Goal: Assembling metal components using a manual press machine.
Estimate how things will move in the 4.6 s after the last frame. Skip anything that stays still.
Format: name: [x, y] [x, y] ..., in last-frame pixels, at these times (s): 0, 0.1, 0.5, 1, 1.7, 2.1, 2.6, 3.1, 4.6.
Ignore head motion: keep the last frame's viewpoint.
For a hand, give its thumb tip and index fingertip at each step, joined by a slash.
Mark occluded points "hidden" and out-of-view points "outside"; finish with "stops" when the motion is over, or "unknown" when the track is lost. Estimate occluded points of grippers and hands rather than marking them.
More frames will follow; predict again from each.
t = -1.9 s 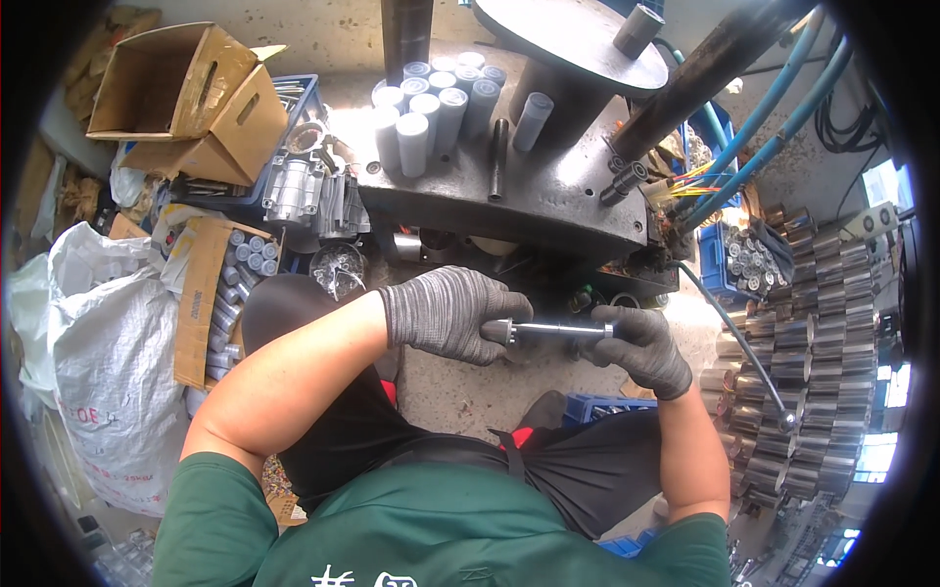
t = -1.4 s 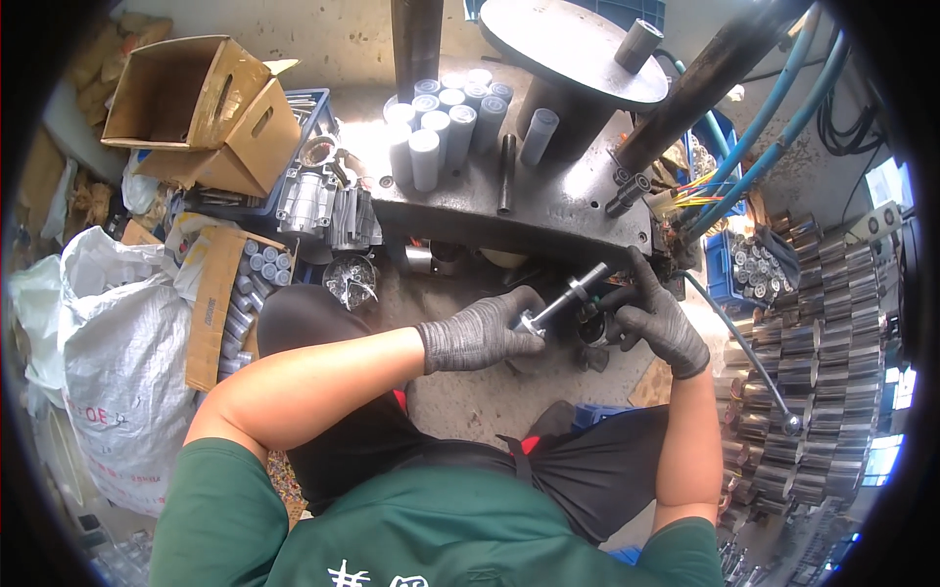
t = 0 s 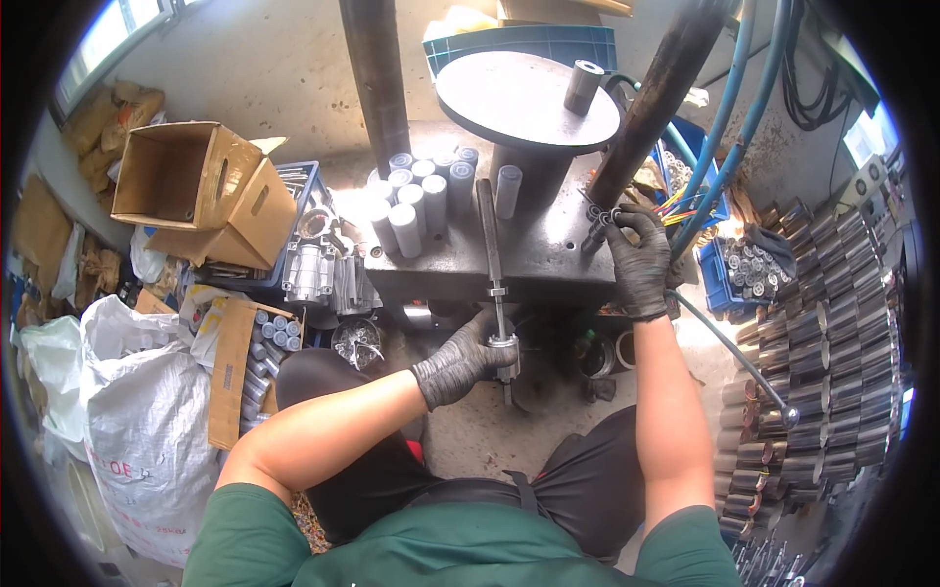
steel rotor shaft: [504, 349] [507, 347] [496, 302] [497, 292] [549, 132] [560, 26] [559, 17] [570, 22] [592, 24]
dark steel pressing sleeve tube: [489, 232] [497, 225] [357, 246] [356, 208] [345, 34] outside outside outside outside
blue press lever with ball knob: [733, 349] [733, 349] [733, 349] [733, 349] [733, 349] [733, 349] [733, 349] [733, 349] [704, 363]
small ball bearing: [498, 291] [502, 292] [441, 282] [425, 252] [454, 72] outside outside outside outside
small ball bearing: [607, 217] [627, 214] [549, 318] [541, 322] [592, 164] [575, 55] [558, 63] hidden hidden
left hand: [524, 347]/[515, 330] [529, 353]/[519, 330] [515, 324]/[502, 276] [504, 302]/[480, 251] [570, 142]/[512, 68] [583, 16]/outside [575, 31]/[566, 11] [585, 26]/[573, 20] [611, 27]/[584, 25]
right hand: [608, 229]/[616, 219] [618, 229]/[624, 226] [556, 328]/[552, 301] [544, 330]/[532, 310] [548, 322]/[518, 316] [523, 366]/[514, 336] [533, 372]/[524, 343] [608, 373]/[602, 343] [697, 453]/[706, 449]

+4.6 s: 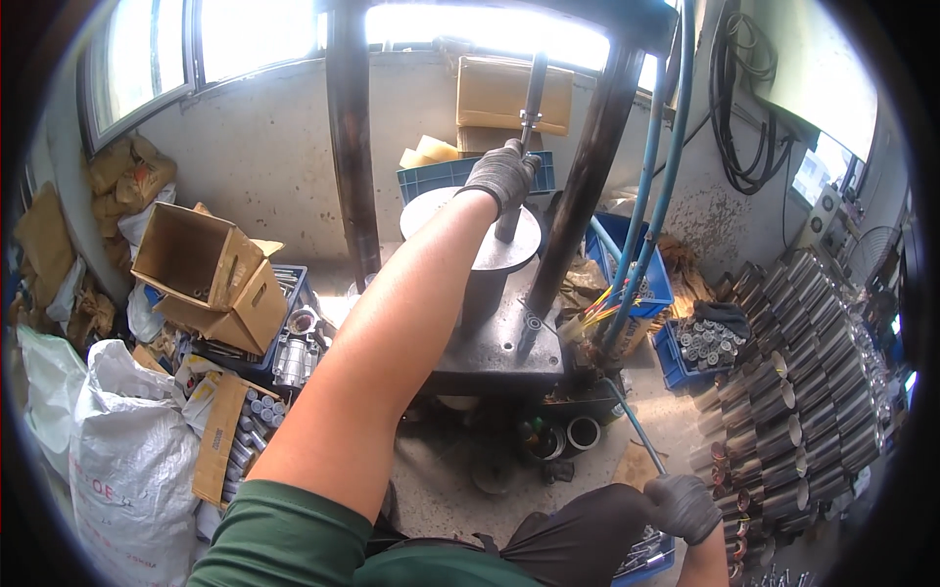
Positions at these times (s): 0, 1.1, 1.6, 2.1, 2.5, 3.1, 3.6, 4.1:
blue press lever with ball knob: [639, 430] [644, 425] [645, 428] [665, 390] [664, 386] [643, 421] stops
right hand: [639, 505]/[651, 501] [653, 492]/[648, 481] [654, 493]/[647, 481] [704, 364]/[715, 331] [695, 363]/[711, 330] [658, 477]/[653, 464] [652, 495]/[648, 482] [653, 489]/[647, 477]

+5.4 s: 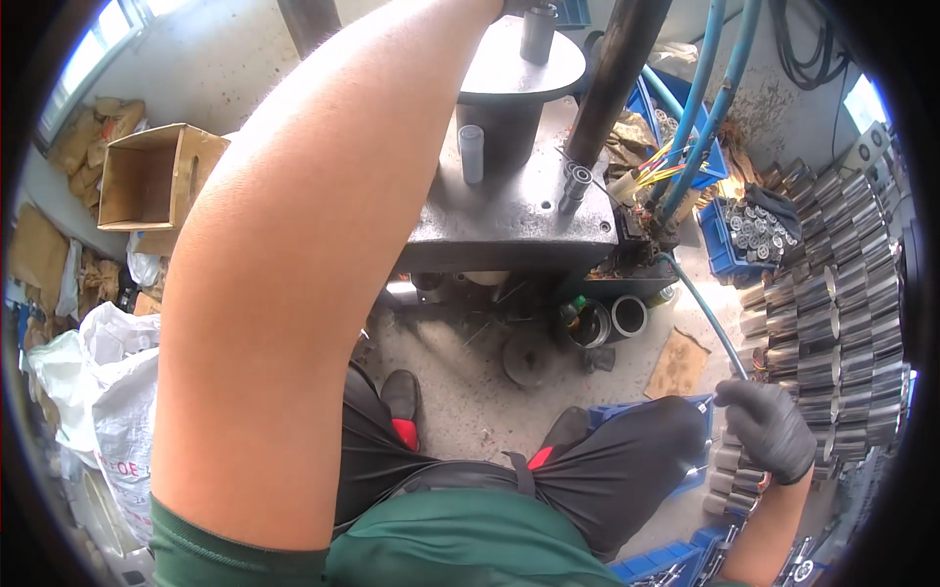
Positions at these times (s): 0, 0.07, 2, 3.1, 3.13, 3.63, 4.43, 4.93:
steel rotor shaft: hidden hidden [520, 310] [502, 362] [506, 361] [553, 377] hidden hidden
dark steel pressing sleeve tube: hidden hidden [475, 135] [458, 188] stops
blue press lever with ball knob: [714, 320] [713, 319] [745, 261] [738, 318] stops
small ball bearing: hidden hidden [496, 223] [499, 307] [504, 308] [580, 332] hidden hidden
small ball bearing: hidden hidden [531, 365] [501, 404] [500, 408] [531, 409] hidden hidden
left hand: outside outside [524, 303]/[540, 272] [517, 346]/[513, 343] [520, 356]/[515, 352] [500, 356]/[500, 343] [468, 352]/[476, 336] [458, 372]/[468, 354]
right hand: [735, 413]/[724, 393] [740, 408]/[730, 387] [804, 205]/[804, 196] [718, 383]/[740, 355] [690, 397]/[715, 370] [551, 363]/[545, 368] [648, 535]/[641, 541] [664, 557]/[669, 556]

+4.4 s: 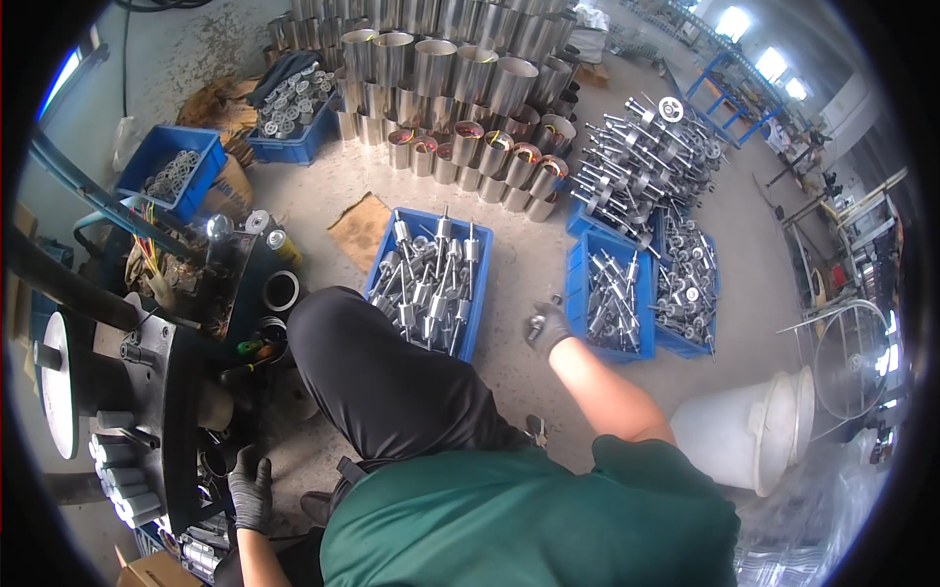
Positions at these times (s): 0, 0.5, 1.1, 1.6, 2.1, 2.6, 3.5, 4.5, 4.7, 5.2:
steel rotor shaft: hidden hidden hidden [441, 283] [260, 321] [178, 446] [194, 438] [200, 444] [197, 449] [203, 456]
small ball bearing: hidden hidden hidden hidden hidden [133, 339] [155, 326] [148, 379] [156, 377] [174, 383]
left hand: [265, 460]/[257, 447] [285, 472]/[274, 457] [292, 475]/[278, 461] [293, 456]/[280, 441] [249, 419]/[244, 405] [173, 447]/[185, 434] [188, 437]/[199, 428] [200, 441]/[194, 431] [208, 446]/[193, 433] [215, 457]/[196, 437]
right hand: [535, 300]/[539, 308] [582, 274]/[585, 267] [438, 321]/[431, 295] [442, 304]/[437, 278] [258, 328]/[256, 302] [142, 348]/[124, 329] [150, 334]/[136, 325] [151, 382]/[148, 379] [162, 382]/[152, 374] [188, 388]/[168, 382]

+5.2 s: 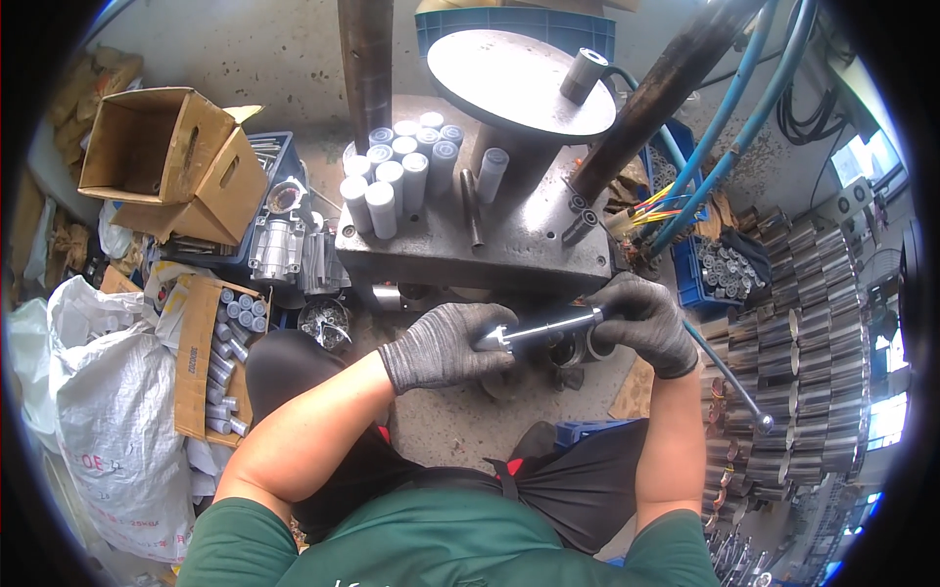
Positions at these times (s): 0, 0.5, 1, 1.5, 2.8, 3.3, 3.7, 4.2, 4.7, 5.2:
steel rotor shaft: [499, 339] [500, 349] [510, 339] [518, 358] [503, 330] [507, 334] [505, 309] [466, 288] [504, 298] outside
dark steel pressing sleeve tube: [470, 207] [470, 207] [470, 207] [470, 207] [479, 229] [484, 231] [453, 180] [335, 187] [358, 159] outside
small ball bearing: [596, 316] [563, 333] [570, 312] [551, 306] [493, 272] [498, 279] [484, 254] [396, 238] [437, 235] outside
small ball bearing: hidden hidden hidden hidden hidden [596, 219] [600, 266] [511, 325] [528, 330] [584, 34]
left hand: [511, 364]/[510, 318] [514, 374]/[512, 333] [529, 359]/[520, 323] [529, 353]/[532, 343] [518, 332]/[508, 311] [524, 343]/[514, 316] [527, 334]/[512, 287] [480, 303]/[451, 252] [520, 327]/[481, 226] outside
right hand: [598, 339]/[594, 306] [563, 355]/[566, 286] [578, 310]/[550, 283] [565, 292]/[536, 301] [522, 239]/[513, 223] [589, 231]/[596, 220] [596, 278]/[598, 269] [516, 336]/[508, 310] [547, 304]/[494, 298] [482, 367]/[470, 351]

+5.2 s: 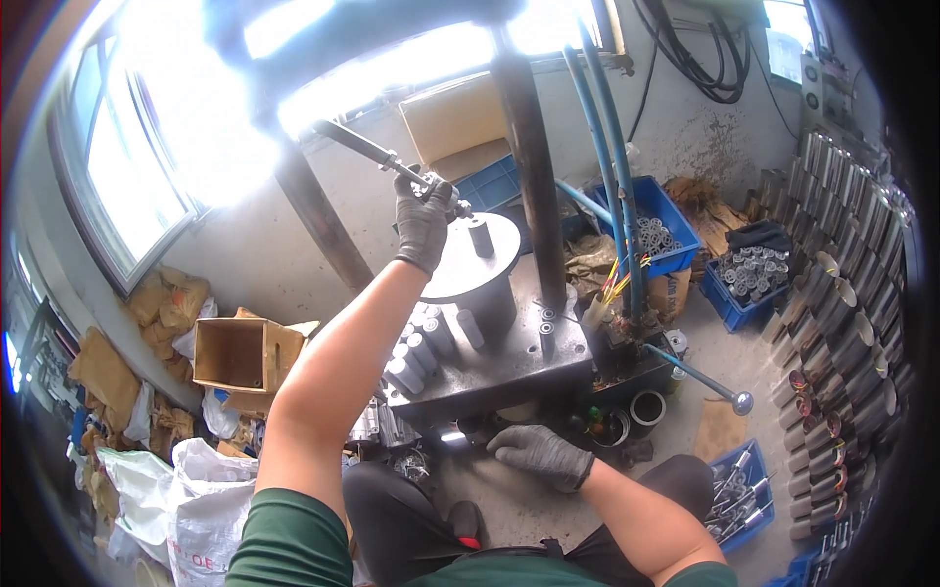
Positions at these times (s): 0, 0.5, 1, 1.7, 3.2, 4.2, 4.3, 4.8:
steel rotor shaft: [433, 189] [454, 180] [462, 181] [476, 176] stops
dark steel pressing sleeve tube: [354, 141] [413, 114] [437, 107] [460, 102] stops
blue press lever with ball knob: [693, 371] [693, 371] [693, 371] [678, 385] stops
small ball bearing: [389, 161] [433, 145] [448, 142] [463, 135] stops
left hand: [449, 179]/[424, 166] [469, 182]/[456, 166] [474, 179]/[465, 174] [487, 177]/[476, 173] stops
right hand: [494, 456]/[489, 450] [503, 464]/[497, 459] [539, 445]/[547, 398] [670, 465]/[692, 433] [699, 451]/[697, 438] [695, 449]/[696, 437] [698, 436]/[697, 419] [701, 437]/[697, 423]

